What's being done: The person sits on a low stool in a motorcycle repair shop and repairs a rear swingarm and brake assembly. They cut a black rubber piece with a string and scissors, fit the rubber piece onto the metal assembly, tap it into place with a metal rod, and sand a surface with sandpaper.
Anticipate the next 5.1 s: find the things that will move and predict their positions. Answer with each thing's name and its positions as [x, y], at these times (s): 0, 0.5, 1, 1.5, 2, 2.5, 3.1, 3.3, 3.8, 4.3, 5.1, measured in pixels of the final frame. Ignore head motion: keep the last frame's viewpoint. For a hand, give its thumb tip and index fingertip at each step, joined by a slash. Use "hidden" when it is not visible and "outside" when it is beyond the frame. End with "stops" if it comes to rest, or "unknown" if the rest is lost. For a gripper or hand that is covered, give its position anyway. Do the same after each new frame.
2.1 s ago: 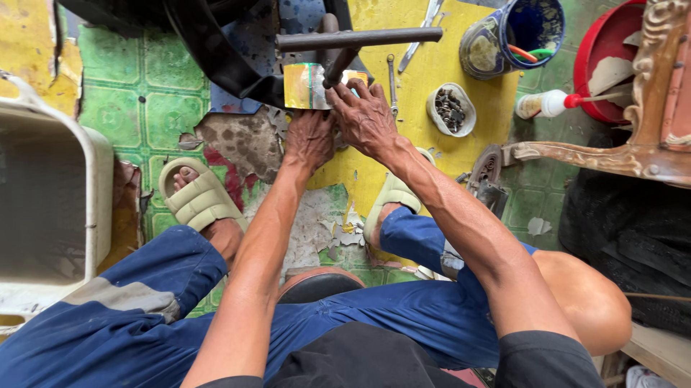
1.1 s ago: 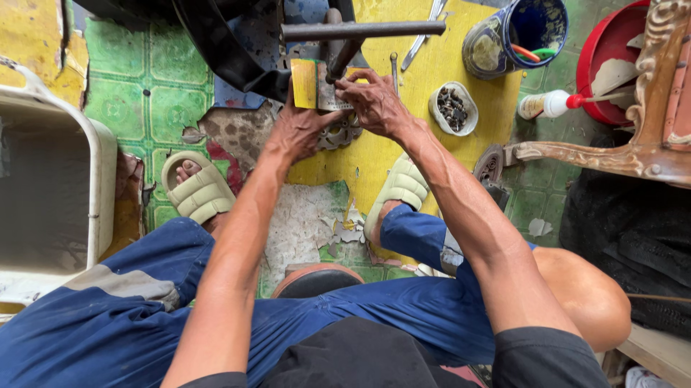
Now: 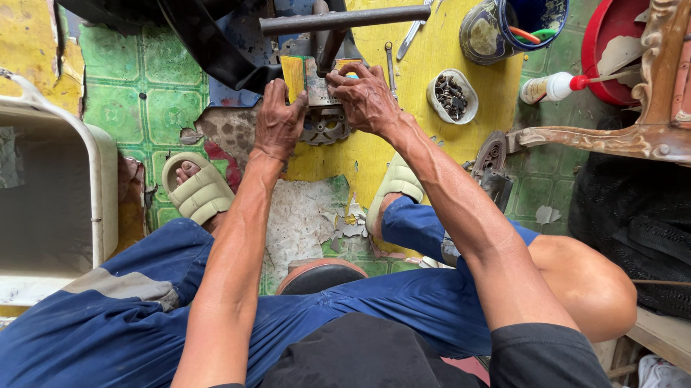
yellow printed card: [321, 82] [318, 82] [319, 83] [316, 84] [319, 83] [318, 83] [315, 83] [316, 79] [302, 68] [300, 65] [299, 62]
old corded metal clothes iron: [493, 172] [493, 172] [493, 172] [493, 180] [484, 141] [371, 81] [365, 84] [365, 86] [354, 85] [337, 84] [347, 76]
left hand: [306, 98]/[307, 88] [341, 115]/[335, 68] [352, 133]/[344, 85] [342, 132]/[342, 89] [340, 127]/[346, 88] [327, 124]/[345, 101] [321, 132]/[347, 102] [317, 105]/[321, 85] [320, 101]/[308, 70] [316, 105]/[299, 49] [308, 100]/[301, 57]
right hand: [343, 100]/[334, 96] [345, 108]/[332, 100] [377, 101]/[372, 98] [485, 187]/[503, 200] [497, 158]/[509, 153] [400, 93]/[422, 83] [397, 84]/[416, 72] [399, 89]/[417, 76] [391, 87]/[409, 76] [371, 84]/[390, 71] [366, 88]/[379, 73]

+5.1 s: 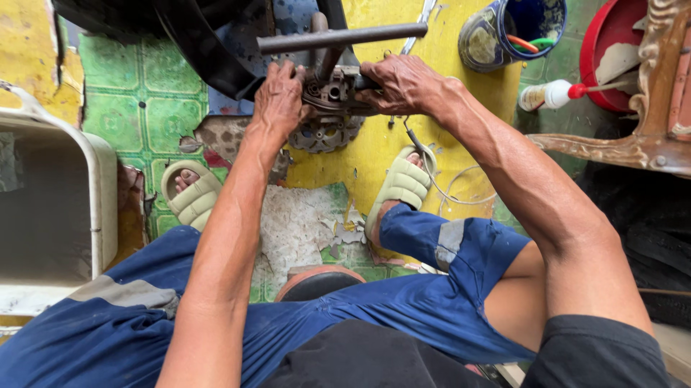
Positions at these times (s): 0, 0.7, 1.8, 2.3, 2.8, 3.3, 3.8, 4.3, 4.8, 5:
left hand: [308, 109]/[300, 66] [309, 110]/[300, 61] [315, 109]/[307, 71] [317, 97]/[304, 71] [317, 106]/[305, 71] [317, 103]/[307, 65] [316, 107]/[304, 73] [318, 100]/[304, 73] [322, 96]/[309, 75] [323, 89]/[306, 73]
right hand: [365, 97]/[377, 83] [357, 56]/[367, 53] [367, 57]/outside [333, 50]/[350, 8] [373, 28]/[319, 12] [335, 27]/[372, 12] [352, 40]/[349, 27] [404, 9]/[425, 16] [311, 131]/[339, 107] [290, 107]/[340, 97]

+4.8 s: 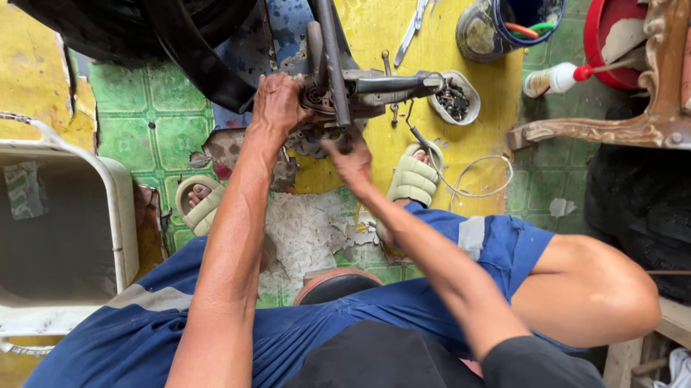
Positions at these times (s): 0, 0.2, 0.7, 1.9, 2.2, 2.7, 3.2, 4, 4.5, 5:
metal T-handle press screw: [330, 43] [330, 43] [330, 43] [330, 43] [330, 43] [330, 43] [330, 43] [330, 43] [330, 43] [346, 33]
left hand: [323, 102]/[309, 82] [323, 95]/[306, 81] [322, 110]/[308, 73] [329, 111]/[314, 76] [328, 111]/[311, 73] [328, 110]/[312, 74] [329, 110]/[311, 70] [328, 113]/[311, 63] [322, 112]/[307, 70] [324, 109]/[311, 64]
right hand: [316, 138]/[341, 111] [293, 115]/[341, 101] [291, 113]/[342, 100] [298, 114]/[340, 103] [294, 118]/[344, 102] [296, 116]/[340, 103] [294, 118]/[336, 105] [338, 110]/[351, 102] [400, 79]/[393, 97] [408, 6]/[411, 3]

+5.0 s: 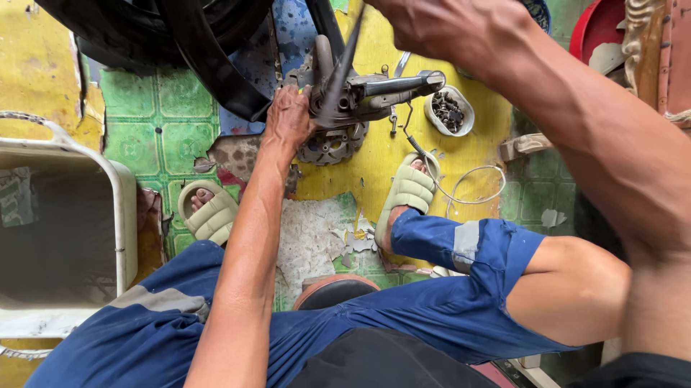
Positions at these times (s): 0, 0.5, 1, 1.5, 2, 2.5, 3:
old corded metal clothes iron: [361, 99] [356, 103] [342, 113] [355, 107] [350, 108] stops
metal T-handle press screw: [352, 45] [334, 52] [335, 57] [338, 55] [337, 64] [336, 57] [332, 55]
left hand: [327, 117]/[316, 75] [324, 119]/[311, 85] [326, 115]/[314, 79] [327, 119]/[317, 75] [323, 121]/[308, 88] stops
right hand: [409, 23]/[412, 20] [334, 54]/[310, 51] [340, 79]/[352, 75] [340, 57]/[371, 56] [331, 54]/[320, 25] [326, 64]/[358, 53] [330, 56]/[351, 50]

